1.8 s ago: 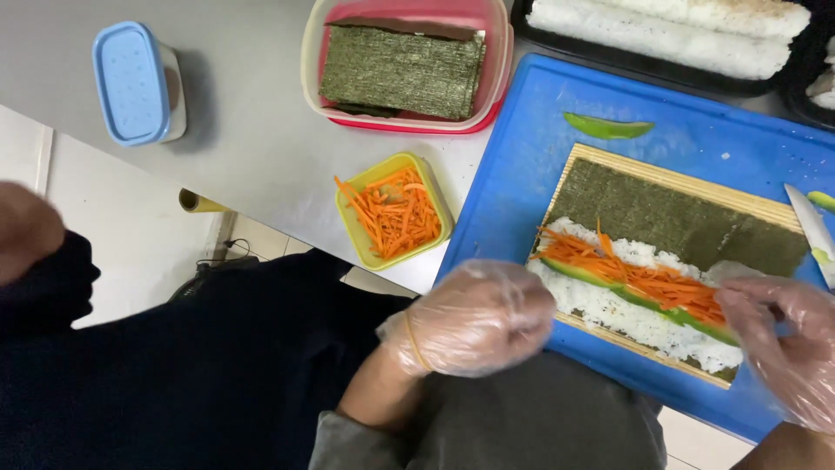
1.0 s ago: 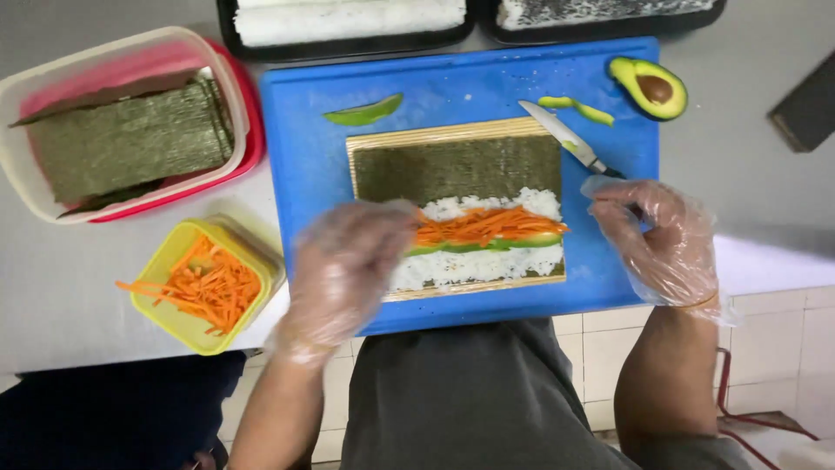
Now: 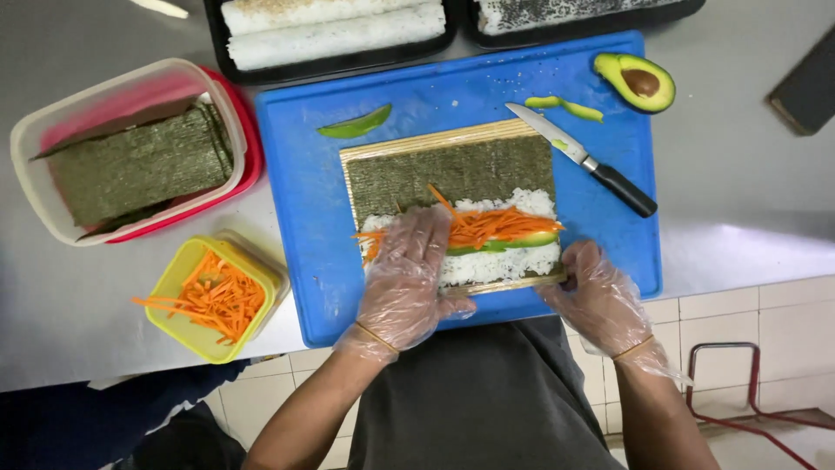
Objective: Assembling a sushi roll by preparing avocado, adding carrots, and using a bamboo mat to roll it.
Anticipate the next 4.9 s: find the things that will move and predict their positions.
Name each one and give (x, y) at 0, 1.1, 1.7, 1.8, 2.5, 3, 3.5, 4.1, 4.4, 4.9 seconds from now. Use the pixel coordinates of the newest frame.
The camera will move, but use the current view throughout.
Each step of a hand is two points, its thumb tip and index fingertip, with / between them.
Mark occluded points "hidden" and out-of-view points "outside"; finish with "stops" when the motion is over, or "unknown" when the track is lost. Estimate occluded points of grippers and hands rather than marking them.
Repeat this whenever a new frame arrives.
bamboo rolling mat: (453, 211) (454, 213) (448, 200) (448, 199) (448, 192) stops
nori sushi roll with rice, carrot and avocado: (454, 218) (455, 218) (451, 207) (450, 207) (449, 198) (447, 190) stops
left hand: (474, 311)/(446, 217) (460, 318)/(449, 226) (450, 272)/(442, 234) (451, 269)/(442, 233) (445, 243)/(430, 219) (446, 238)/(439, 227) (422, 237)/(411, 222) (420, 229)/(410, 217) (430, 221)/(438, 210) (433, 217)/(434, 202)
right hand: (543, 287)/(572, 267) (551, 286)/(565, 264) (490, 265)/(476, 212) (479, 263)/(465, 223) (469, 244)/(472, 225) (465, 235)/(468, 215) (464, 226)/(462, 215) (487, 213)/(490, 202) (491, 212)/(493, 200) (497, 208)/(498, 199)

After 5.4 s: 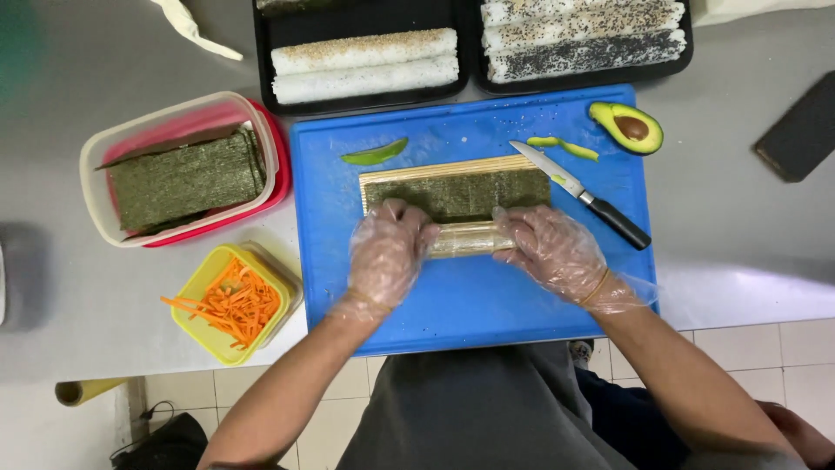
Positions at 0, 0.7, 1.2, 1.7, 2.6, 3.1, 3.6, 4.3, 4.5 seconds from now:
bamboo rolling mat: (458, 213) (454, 245) (462, 248) (480, 210) (475, 223) (477, 224) (474, 226) stops
nori sushi roll with rice, carrot and avocado: (458, 208) (453, 237) (465, 239) (487, 201) (486, 220) (488, 220) (484, 221) stops
left hand: (441, 242)/(425, 221) (454, 289)/(421, 263) (461, 282)/(435, 248) (474, 233)/(428, 160) (470, 218)/(432, 138) (474, 218)/(434, 139) (472, 224)/(432, 151) (472, 233)/(431, 160) (471, 235)/(430, 160)
right hand: (491, 251)/(508, 229) (485, 288)/(509, 245) (485, 292)/(507, 261) (469, 276)/(500, 259) unknown

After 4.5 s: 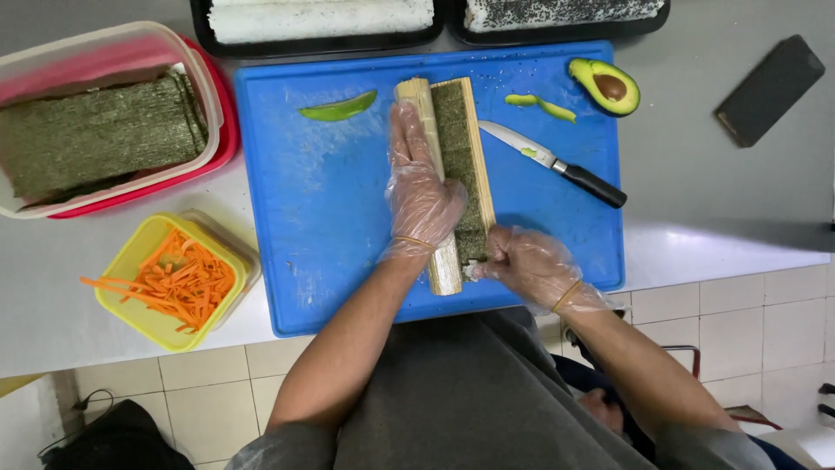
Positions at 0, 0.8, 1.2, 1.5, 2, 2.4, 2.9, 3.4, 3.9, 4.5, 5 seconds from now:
right hand: (478, 273)/(499, 261) (467, 239)/(470, 228) (473, 220)/(494, 215) (473, 202)/(495, 200) (465, 276)/(469, 263) (467, 198)/(470, 183) (470, 190)/(489, 187) (455, 171)/(482, 166) (471, 205)/(483, 195) (491, 280)/(483, 262) (463, 173)/(464, 158)

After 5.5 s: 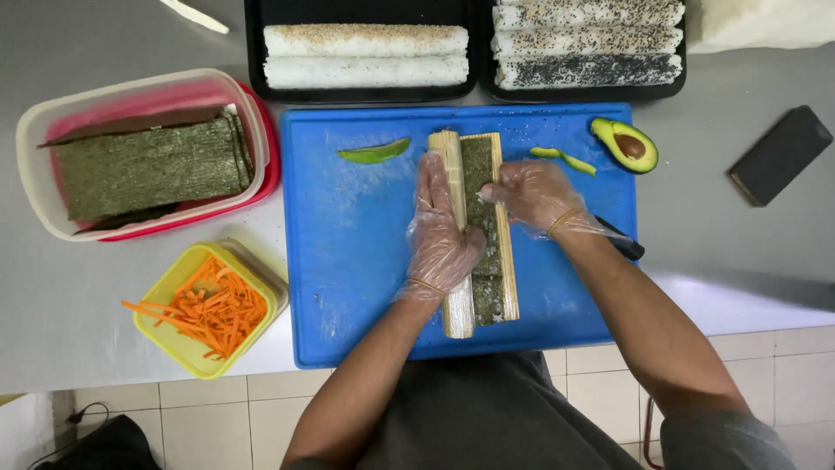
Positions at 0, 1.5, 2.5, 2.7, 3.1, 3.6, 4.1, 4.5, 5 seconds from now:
right hand: (485, 189)/(510, 197) (494, 175)/(501, 174) (486, 246)/(489, 229) (493, 259)/(493, 250) (485, 170)/(493, 163) (479, 142)/(520, 152) (501, 268)/(507, 253) (498, 320)/(497, 313) outside

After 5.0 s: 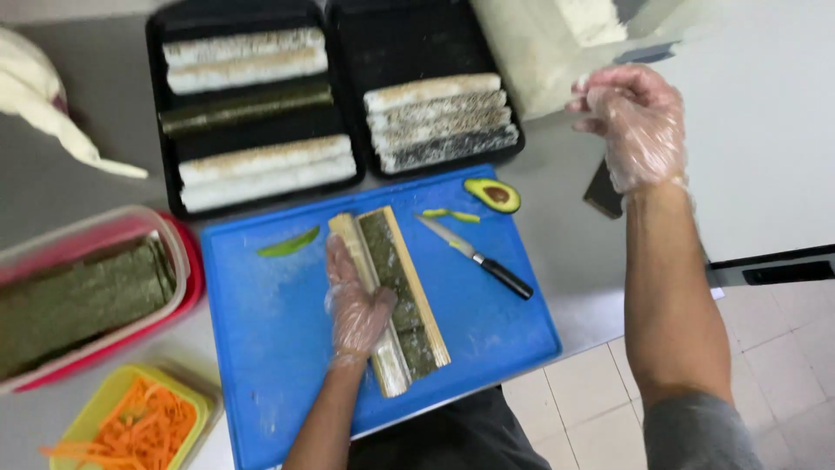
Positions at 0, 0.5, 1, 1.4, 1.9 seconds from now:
bamboo rolling mat: (388, 298) (390, 307) (387, 340) (384, 311) (409, 283)
nori sushi roll with rice, carrot and avocado: (397, 294) (397, 295) (376, 333) (400, 309) (436, 274)
left hand: (383, 294)/(333, 241) (397, 316)/(360, 280) (414, 373)/(405, 359) (410, 337)/(415, 307) (397, 306)/(386, 292)
right hand: (578, 123)/(593, 100) (421, 369)/(409, 329) (407, 345)/(419, 342) (377, 274)/(381, 267) (423, 256)/(404, 253)

